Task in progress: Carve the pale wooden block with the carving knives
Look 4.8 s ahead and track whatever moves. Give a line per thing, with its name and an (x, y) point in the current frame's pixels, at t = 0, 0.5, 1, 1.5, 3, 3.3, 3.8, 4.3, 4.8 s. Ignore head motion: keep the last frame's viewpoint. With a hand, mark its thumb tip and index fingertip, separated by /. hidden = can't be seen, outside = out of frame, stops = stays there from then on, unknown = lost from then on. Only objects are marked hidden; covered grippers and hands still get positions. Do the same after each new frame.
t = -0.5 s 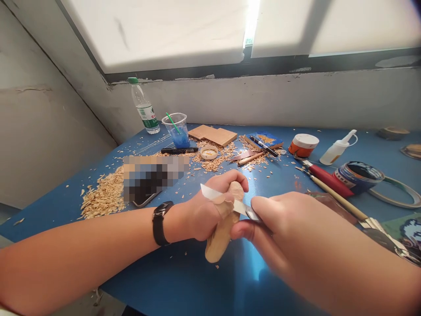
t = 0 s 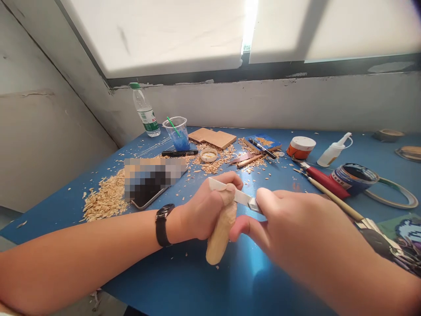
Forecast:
silver utility knife: (247, 201) (245, 206) (243, 211) (242, 215) (239, 216) (239, 213) (242, 207) (242, 206) (238, 208)
left hand: (242, 188)/(236, 198) (238, 203)/(242, 201) (243, 197)/(241, 196) (236, 194)/(240, 198) (244, 212)/(239, 199) (244, 215)/(238, 199) (243, 194)/(236, 194) (246, 196)/(238, 196) (245, 209)/(238, 199)

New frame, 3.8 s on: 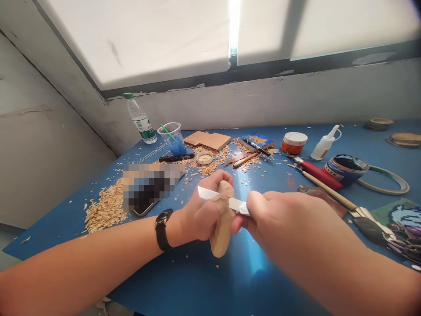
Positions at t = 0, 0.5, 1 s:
left hand: (234, 193)/(230, 193) (236, 194)/(232, 195) (236, 208)/(232, 199)
right hand: (255, 210)/(269, 227) (227, 223)/(266, 222) (222, 225)/(258, 218)

